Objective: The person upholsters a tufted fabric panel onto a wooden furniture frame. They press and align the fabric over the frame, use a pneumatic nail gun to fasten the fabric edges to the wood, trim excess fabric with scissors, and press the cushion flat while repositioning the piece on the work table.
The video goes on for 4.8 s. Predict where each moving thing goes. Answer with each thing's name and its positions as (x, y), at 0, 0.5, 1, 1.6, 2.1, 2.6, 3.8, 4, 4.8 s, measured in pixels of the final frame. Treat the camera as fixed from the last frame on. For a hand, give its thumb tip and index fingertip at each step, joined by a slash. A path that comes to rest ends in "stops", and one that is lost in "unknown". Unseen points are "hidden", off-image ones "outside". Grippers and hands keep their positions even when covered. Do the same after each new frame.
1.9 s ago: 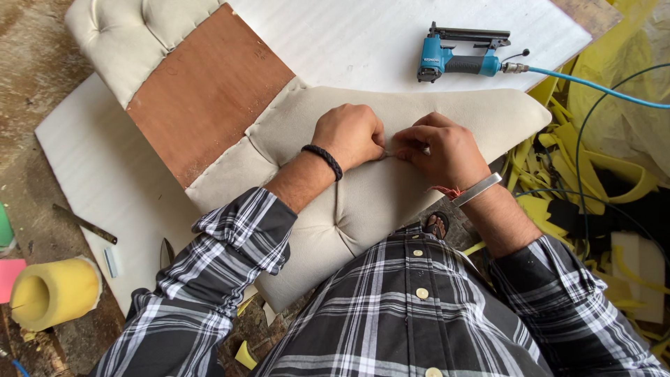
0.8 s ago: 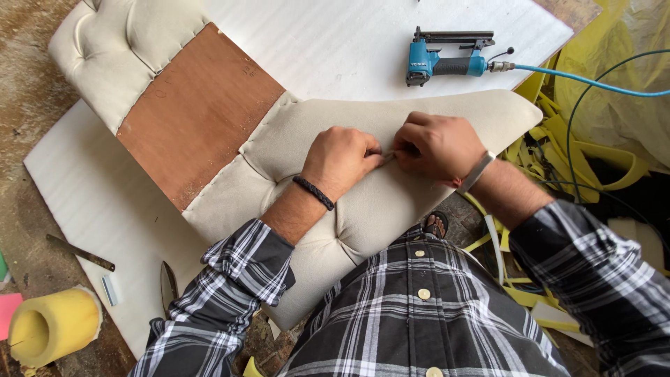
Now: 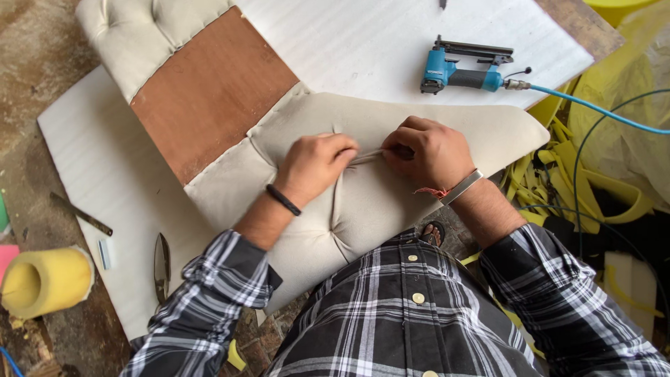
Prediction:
wooden furniture frame with cream tufted upholstery: (285, 136) (283, 132) (284, 132) (287, 134) (290, 141) (290, 140) (282, 126) (275, 122) (308, 138)
left hand: (355, 153)/(352, 149) (362, 157)/(359, 153) (366, 152)/(358, 152) (363, 170)/(360, 167) (405, 158)/(399, 156) (391, 169)/(392, 167) (367, 211)/(362, 153) (318, 183)/(294, 137) (296, 173)/(279, 146)
right hand: (387, 153)/(389, 149) (383, 148)/(386, 140) (385, 150)/(386, 141) (419, 163)/(415, 155) (423, 165)/(422, 158) (407, 171)/(411, 161) (457, 165)/(454, 154) (442, 174)/(440, 150) (356, 184)/(368, 143)

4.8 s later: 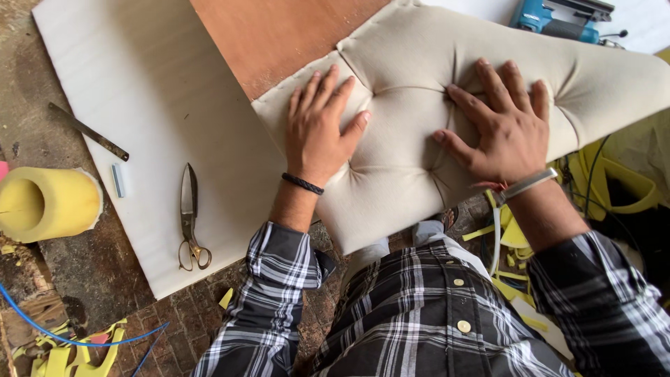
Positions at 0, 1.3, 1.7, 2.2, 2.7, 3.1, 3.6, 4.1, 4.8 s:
wooden furniture frame with cream tufted upholstery: (387, 73) (370, 61) (367, 57) (354, 58) (359, 41) (348, 55) (371, 49) (384, 55) (407, 73)
blue pneumatic nail gun: (560, 21) (560, 21) (560, 21) (560, 21) (527, 2) (532, 9) (621, 131) (529, 242) (443, 240)
left hand: (365, 114)/(349, 78) (366, 143)/(337, 106) (471, 130)/(453, 68) (531, 71)/(506, 40) (504, 41)/(477, 44) (502, 30)/(480, 39) (419, 155)/(409, 102) (397, 180)/(393, 132) (392, 151)/(396, 112)
right hand: (438, 133)/(452, 90) (475, 208)/(474, 185) (510, 172)/(513, 157) (621, 44)/(626, 33) (506, 51)/(513, 1) (513, 46)/outside (590, 139)/(607, 133) (507, 245)/(514, 238) (460, 229)/(435, 223)

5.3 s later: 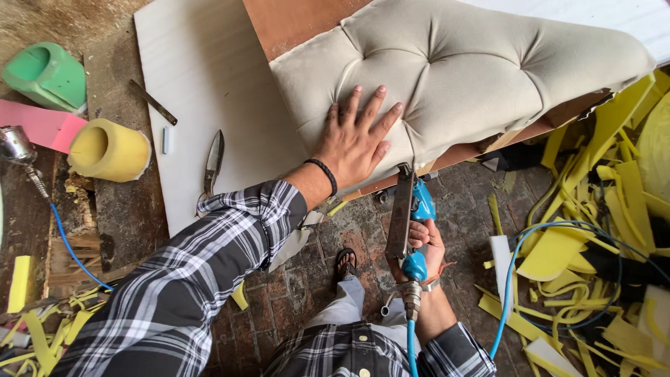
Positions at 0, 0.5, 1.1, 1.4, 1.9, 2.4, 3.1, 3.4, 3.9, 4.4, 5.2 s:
wooden furniture frame with cream tufted upholstery: (403, 58) (402, 64) (403, 74) (405, 75) (403, 77) (403, 78) (402, 65) (404, 63) (390, 52) stops
blue pneumatic nail gun: (411, 222) (403, 217) (376, 224) (373, 227) (387, 220) (384, 223) (422, 219) (426, 210) (431, 215) (432, 228) (448, 217)
left hand: (385, 145)/(397, 105) (379, 144)/(391, 109) (367, 133)/(382, 108) (368, 131)/(384, 107) (368, 128)/(384, 106) (367, 126)/(384, 105) (378, 124)/(392, 104) (387, 125)/(401, 104) (397, 132)/(410, 109) (401, 132)/(414, 110) (395, 130)/(406, 109)
right hand: (432, 219)/(428, 233) (416, 214)/(410, 220) (391, 217)/(372, 217) (385, 218)/(364, 215) (385, 214)/(373, 214) (383, 214)/(372, 212) (417, 240)/(422, 200) (425, 231)/(431, 183) (435, 234)/(441, 199) (432, 243)/(441, 205) (451, 239)/(452, 192)

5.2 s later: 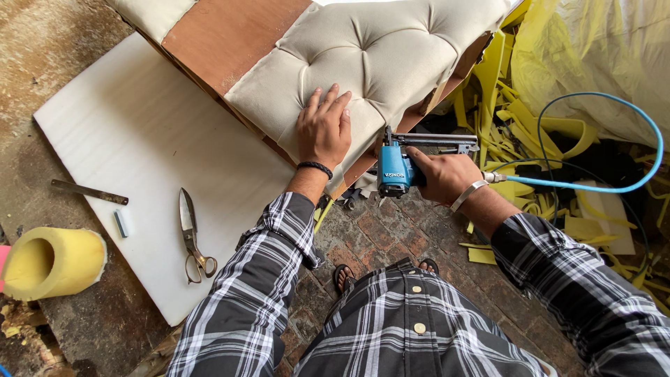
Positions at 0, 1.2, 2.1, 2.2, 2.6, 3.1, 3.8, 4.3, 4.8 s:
wooden furniture frame with cream tufted upholstery: (319, 52) (317, 55) (308, 44) (306, 42) (303, 47) (300, 47) (306, 42) (300, 54) (300, 34)
blue pneumatic nail gun: (417, 162) (413, 166) (398, 163) (396, 157) (394, 174) (430, 189) (513, 100) (535, 37) (441, 11)
left hand: (346, 112)/(347, 93) (341, 111)/(343, 92) (329, 105)/(333, 93) (338, 131)/(333, 110) (336, 175)/(337, 152) (356, 151)/(332, 111) (408, 72)/(380, 39) (441, 37)/(411, 21) (460, 16)/(438, 23)
right hand: (425, 185)/(408, 147) (423, 186)/(407, 153) (405, 189)/(408, 149) (400, 182)/(405, 143) (390, 196)/(400, 179) (419, 214)/(430, 200) (487, 136)/(499, 140) (511, 74)/(519, 80) (444, 41)/(444, 11)

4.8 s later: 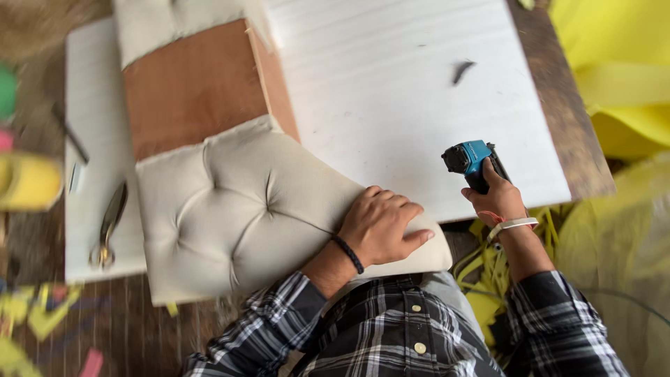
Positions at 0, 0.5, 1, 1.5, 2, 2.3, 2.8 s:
wooden furniture frame with cream tufted upholstery: (241, 157) (220, 147) (173, 184) (153, 179) (119, 140) (115, 143) (111, 150)
blue pneumatic nail gun: (473, 165) (435, 139) stops
left hand: (430, 233)/(415, 213) (373, 180)/(371, 184) (268, 252)/(231, 234) (252, 269)/(185, 255) (192, 275)/(134, 249) (166, 280)/(111, 251) (163, 282)/(114, 253)
right hand: (463, 192)/(489, 158) (415, 244)/(386, 198) (341, 324)/(287, 269) (293, 278)/(280, 263) (268, 247)/(260, 231) (265, 230)/(260, 216) (256, 229)/(254, 213)

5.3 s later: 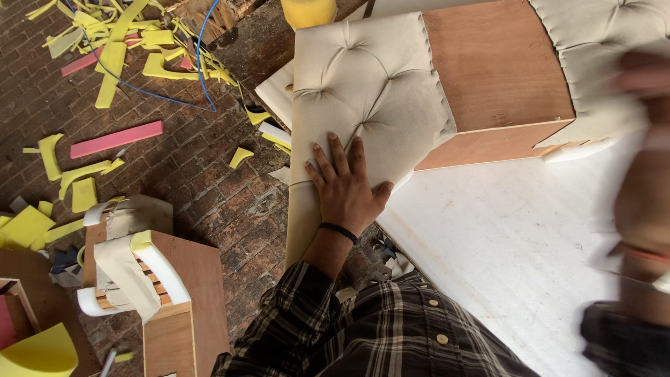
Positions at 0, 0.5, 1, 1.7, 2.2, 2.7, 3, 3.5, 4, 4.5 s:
wooden furniture frame with cream tufted upholstery: (429, 105) (419, 103) (427, 111) (496, 58) (490, 58) (502, 84) (513, 131) (487, 159) (501, 151) (513, 186)
left hand: (387, 184)/(354, 138) (375, 201)/(358, 148) (267, 263)/(290, 242) (332, 105)/(331, 97) (345, 57)/(356, 59) (372, 5)/outside (507, 112)/(471, 106) (457, 249)/(587, 147) (468, 236)/(531, 139) (408, 178)/(459, 117)

